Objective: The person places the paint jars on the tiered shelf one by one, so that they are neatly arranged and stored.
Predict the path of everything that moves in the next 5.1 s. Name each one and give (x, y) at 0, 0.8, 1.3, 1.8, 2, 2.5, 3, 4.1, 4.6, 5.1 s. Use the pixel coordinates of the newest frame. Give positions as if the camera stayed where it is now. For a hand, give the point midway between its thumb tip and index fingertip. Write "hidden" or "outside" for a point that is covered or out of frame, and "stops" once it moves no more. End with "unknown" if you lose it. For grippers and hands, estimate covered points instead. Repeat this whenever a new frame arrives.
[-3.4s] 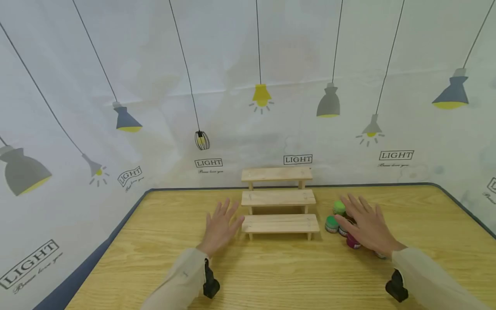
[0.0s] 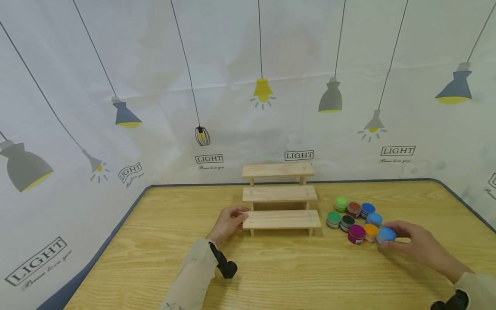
light blue paint jar: (386, 237) (343, 206) (298, 191) (269, 179) (263, 174) (257, 167) (254, 168) stops
right hand: (375, 231) (335, 202) (292, 190) (266, 177) (260, 172) (255, 164) (252, 165) (251, 166) (257, 165) (264, 174)

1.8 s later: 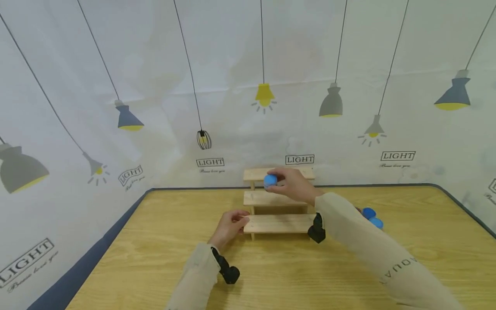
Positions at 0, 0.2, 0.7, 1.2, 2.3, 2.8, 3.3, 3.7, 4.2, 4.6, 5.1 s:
light blue paint jar: (270, 183) (265, 178) (258, 170) (255, 171) stops
right hand: (267, 180) (261, 175) (256, 167) (253, 169) (252, 169) (258, 168) (265, 177) (281, 191) (312, 200) (342, 207) (367, 220)

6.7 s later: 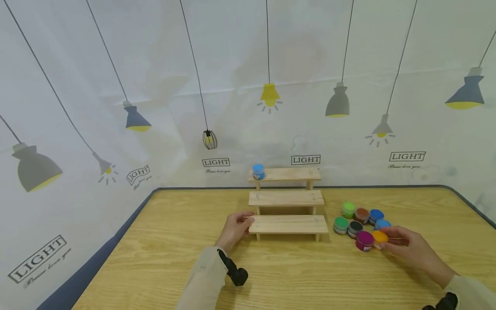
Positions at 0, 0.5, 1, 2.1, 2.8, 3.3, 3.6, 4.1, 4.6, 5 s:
orange paint jar: (380, 239) (380, 239) (380, 240) (380, 224) (331, 204) (297, 190) (286, 181) (280, 171) stops
right hand: (373, 232) (372, 233) (372, 234) (374, 215) (326, 199) (294, 185) (283, 176) (277, 168) stops

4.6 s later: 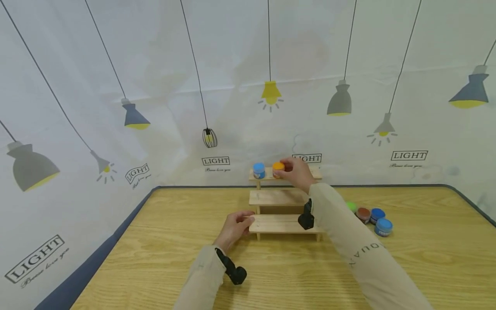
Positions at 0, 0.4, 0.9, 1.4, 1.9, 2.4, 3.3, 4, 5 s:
right hand: (277, 166) (277, 166) (278, 165) (285, 168) (299, 180) (329, 195) (365, 222) (358, 230) (358, 233)

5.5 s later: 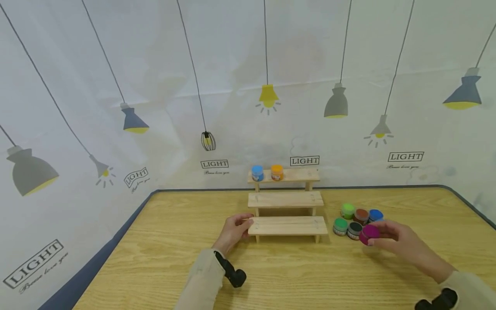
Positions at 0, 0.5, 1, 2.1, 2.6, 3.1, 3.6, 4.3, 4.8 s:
magenta paint jar: (369, 235) (362, 218) (338, 201) (303, 171) (301, 170) stops
right hand: (362, 228) (357, 212) (334, 197) (300, 168) (297, 166) (296, 168) (296, 170) (305, 169) (319, 174)

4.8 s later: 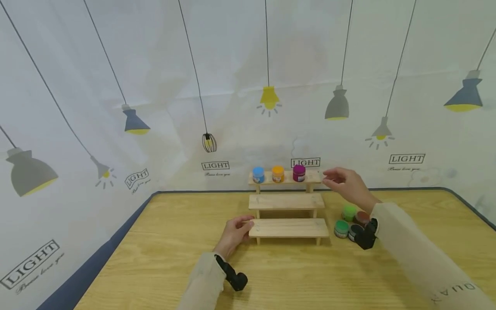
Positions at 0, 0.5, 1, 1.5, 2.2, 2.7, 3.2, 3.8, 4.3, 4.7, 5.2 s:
black paint jar: (356, 232) (356, 232) (356, 232) (356, 232) (356, 232) (356, 234) (358, 235) (358, 231) (336, 218) (311, 214) (286, 211)
right hand: (320, 176) (346, 193) (353, 216) (350, 223) (348, 226) (347, 229) (349, 230) (351, 222) (331, 211) (307, 207) (283, 206)

